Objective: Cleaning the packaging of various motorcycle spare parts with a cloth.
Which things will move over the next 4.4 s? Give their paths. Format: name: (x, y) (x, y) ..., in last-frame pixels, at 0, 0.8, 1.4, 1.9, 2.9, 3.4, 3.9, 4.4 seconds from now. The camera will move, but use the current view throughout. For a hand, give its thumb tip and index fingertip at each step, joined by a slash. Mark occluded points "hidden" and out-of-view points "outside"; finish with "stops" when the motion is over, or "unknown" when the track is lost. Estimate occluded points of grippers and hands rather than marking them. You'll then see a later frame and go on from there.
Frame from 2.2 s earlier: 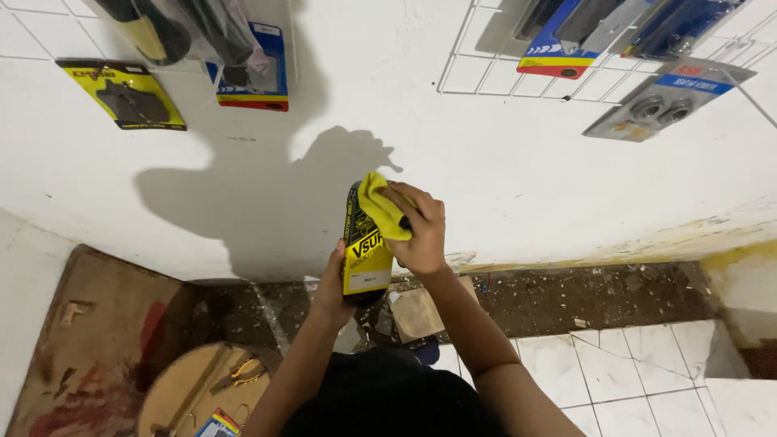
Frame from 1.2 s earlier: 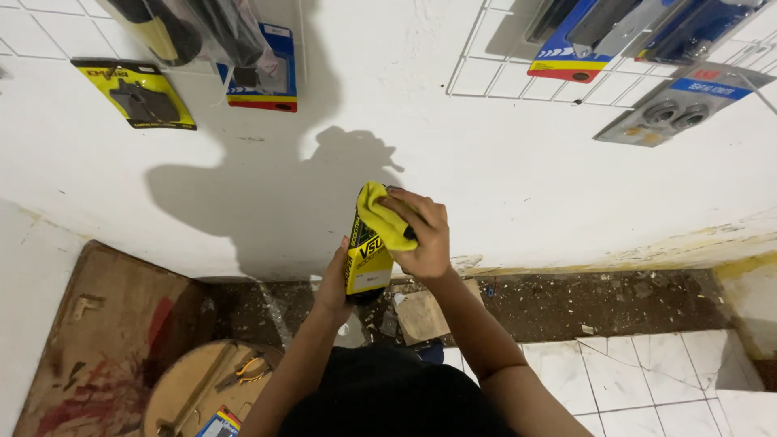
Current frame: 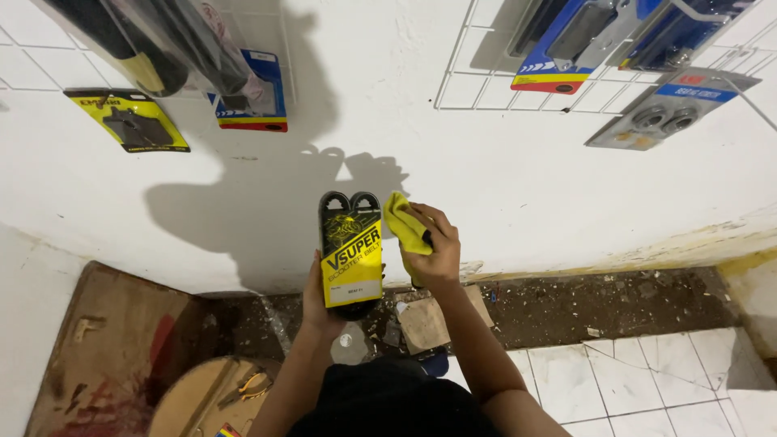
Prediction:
yellow cleaning cloth: (407, 226) (393, 270) (379, 290) (382, 287) (368, 312) (388, 259) (364, 306) (388, 257)
left hand: (313, 246)/(350, 250) (318, 254)/(351, 250) (320, 257)/(341, 246) (334, 256)/(340, 241) (335, 256)/(326, 236) (347, 269)/(338, 242) (339, 262)/(336, 239) (332, 254)/(325, 232)
right hand: (398, 228)/(404, 211) (381, 274)/(386, 254) (370, 292)/(370, 269) (371, 289)/(370, 270) (357, 314)/(358, 297) (380, 270)/(383, 248) (365, 313)/(360, 295) (370, 259)/(375, 241)

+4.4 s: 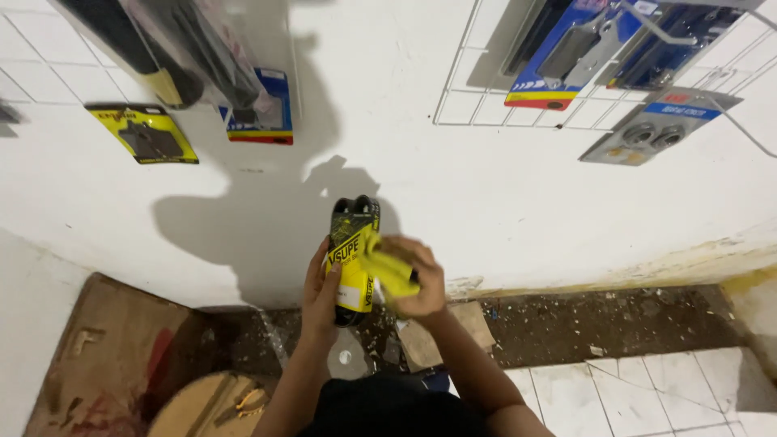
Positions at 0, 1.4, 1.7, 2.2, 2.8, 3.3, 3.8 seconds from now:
yellow and black scooter belt package: (352, 259) (350, 255) (347, 251) (363, 262) (346, 247) (369, 264) (358, 246)
yellow cleaning cloth: (390, 268) (388, 270) (385, 292) (411, 247) (388, 286) (417, 244) (382, 292)
left hand: (334, 265)/(328, 243) (309, 268)/(333, 261) (310, 266)/(327, 259) (330, 272)/(340, 269) (310, 259)/(330, 261) (336, 276)/(347, 270) (330, 261)/(341, 252)
right hand: (373, 270)/(377, 252) (375, 271)/(387, 254) (375, 294)/(382, 275) (400, 246)/(404, 233) (372, 284)/(383, 266) (398, 242)/(410, 230) (376, 291)/(382, 271)

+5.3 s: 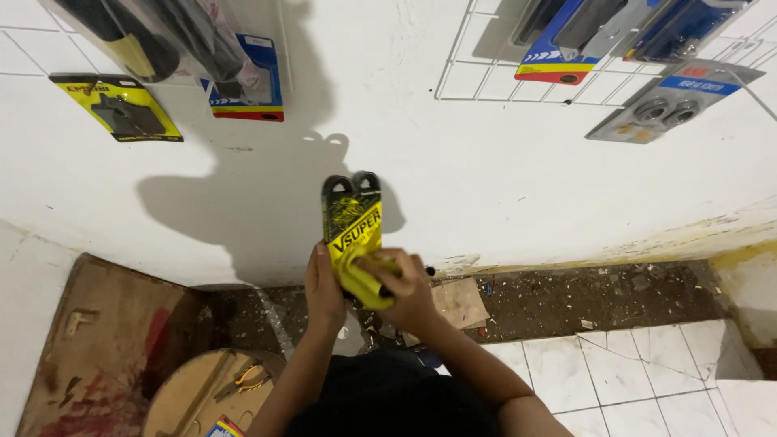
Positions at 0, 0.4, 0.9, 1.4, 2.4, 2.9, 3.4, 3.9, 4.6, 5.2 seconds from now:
yellow and black scooter belt package: (353, 233) (361, 247) (351, 229) (355, 232) (365, 235) (335, 229) (365, 242) (357, 232) (352, 228) (346, 252)
yellow cleaning cloth: (363, 278) (377, 232) (363, 283) (378, 255) (385, 254) (361, 301) (399, 249) (382, 279) (374, 280) (424, 234)
left hand: (320, 249)/(336, 239) (330, 258)/(346, 247) (316, 245)/(350, 237) (328, 259)/(356, 250) (331, 263)/(350, 246) (316, 255)/(329, 236) (360, 274)/(358, 248) (353, 266)/(353, 239) (347, 265)/(348, 238) (346, 291)/(340, 267)
right hand: (356, 280)/(357, 258) (371, 237)/(375, 212) (353, 290)/(353, 266) (364, 255)/(367, 230) (371, 255)/(381, 228) (351, 310)/(351, 283) (385, 247)/(393, 217) (368, 278)/(372, 260) (360, 287)/(365, 260) (409, 235)/(407, 221)

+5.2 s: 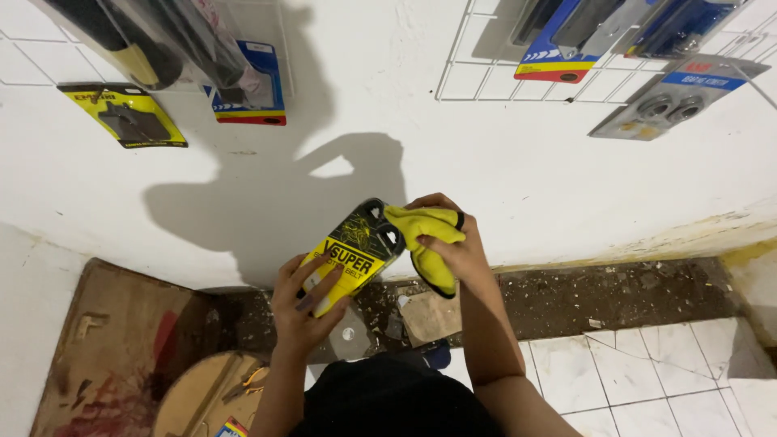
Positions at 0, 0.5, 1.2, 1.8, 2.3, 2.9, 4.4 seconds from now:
yellow and black scooter belt package: (350, 256) (353, 258) (360, 271) (347, 249) (360, 258) (365, 259) (343, 234)
yellow cleaning cloth: (429, 238) (425, 233) (419, 235) (396, 272) (412, 252) (423, 243) (359, 311)
left hand: (350, 296)/(344, 272) (319, 290)/(331, 273) (319, 267)/(353, 274) (318, 261)/(345, 267) (334, 265)/(362, 276) (328, 254)/(359, 263) (310, 271)/(338, 260)
right hand: (414, 239)/(411, 224) (410, 229)/(406, 215) (404, 232)/(405, 210) (381, 276)/(387, 251) (395, 259)/(401, 233) (411, 241)/(419, 224) (360, 353)/(351, 296)

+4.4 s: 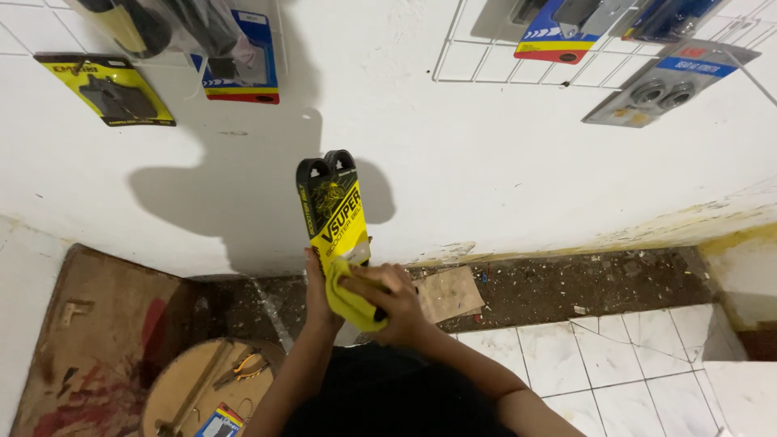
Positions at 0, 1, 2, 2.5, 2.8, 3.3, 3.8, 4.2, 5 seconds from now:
yellow and black scooter belt package: (335, 218) (351, 225) (353, 237) (359, 238) (347, 231) (357, 238) (333, 231) (288, 225) (233, 256)
yellow cleaning cloth: (352, 295) (382, 247) (380, 271) (391, 257) (379, 279) (383, 298) (371, 289) (348, 314) (305, 155)
left hand: (302, 256)/(330, 245) (326, 255)/(336, 235) (336, 268)/(337, 239) (340, 260)/(348, 234) (337, 249)/(324, 219) (339, 251)/(339, 232) (323, 247)/(314, 224) (279, 241)/(268, 216) (224, 269)/(221, 247)
right hand: (353, 337)/(344, 280) (368, 250)/(375, 222) (362, 268)/(379, 237) (375, 251)/(381, 225) (360, 278)/(365, 254) (361, 298)/(365, 283) (351, 288)/(356, 271) (349, 336)/(329, 304) (282, 115)/(275, 90)

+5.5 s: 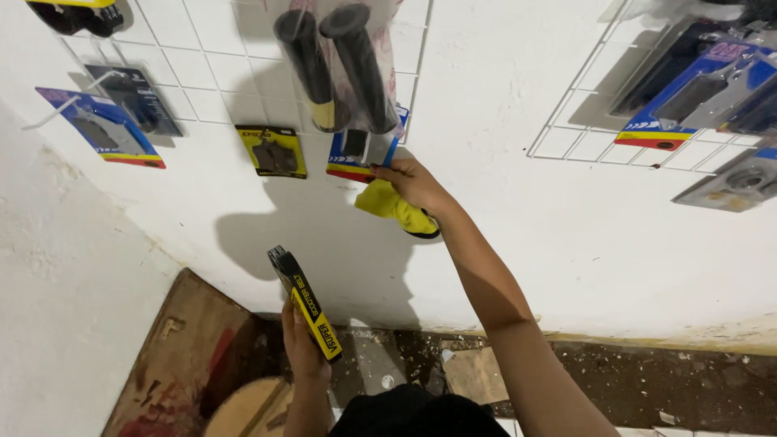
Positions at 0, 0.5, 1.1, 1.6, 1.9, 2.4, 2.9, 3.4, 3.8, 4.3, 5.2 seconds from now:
yellow and black scooter belt package: (306, 303) (298, 305) (296, 311) (298, 311) (299, 310) (299, 305) (318, 271) (315, 184) (322, 167) (317, 215) (342, 195)
yellow cleaning cloth: (396, 206) (408, 252) (411, 283) (417, 292) (417, 296) (416, 322) (450, 332) (497, 352) (505, 357) (497, 358) (498, 366)
blue OSK brake pad package: (365, 146) (367, 185) (362, 211) (365, 219) (366, 220) (364, 240) (423, 255) (484, 271) (492, 278) (482, 279) (482, 289)
left hand: (297, 313)/(297, 295) (292, 318)/(285, 295) (290, 324)/(285, 300) (286, 325)/(281, 304) (294, 324)/(287, 299) (294, 319)/(289, 294) (349, 316)/(280, 264) (314, 200)/(295, 170) (338, 191)/(292, 155) (349, 251)/(267, 194) (380, 220)/(308, 184)
right hand: (377, 171)/(371, 183) (388, 218)/(379, 226) (390, 247)/(381, 255) (393, 254)/(401, 273) (400, 258)/(386, 265) (400, 287)/(397, 300) (436, 295)/(448, 319) (495, 307)/(499, 328) (503, 310)/(502, 331) (494, 312)/(497, 333) (496, 319)/(501, 342)

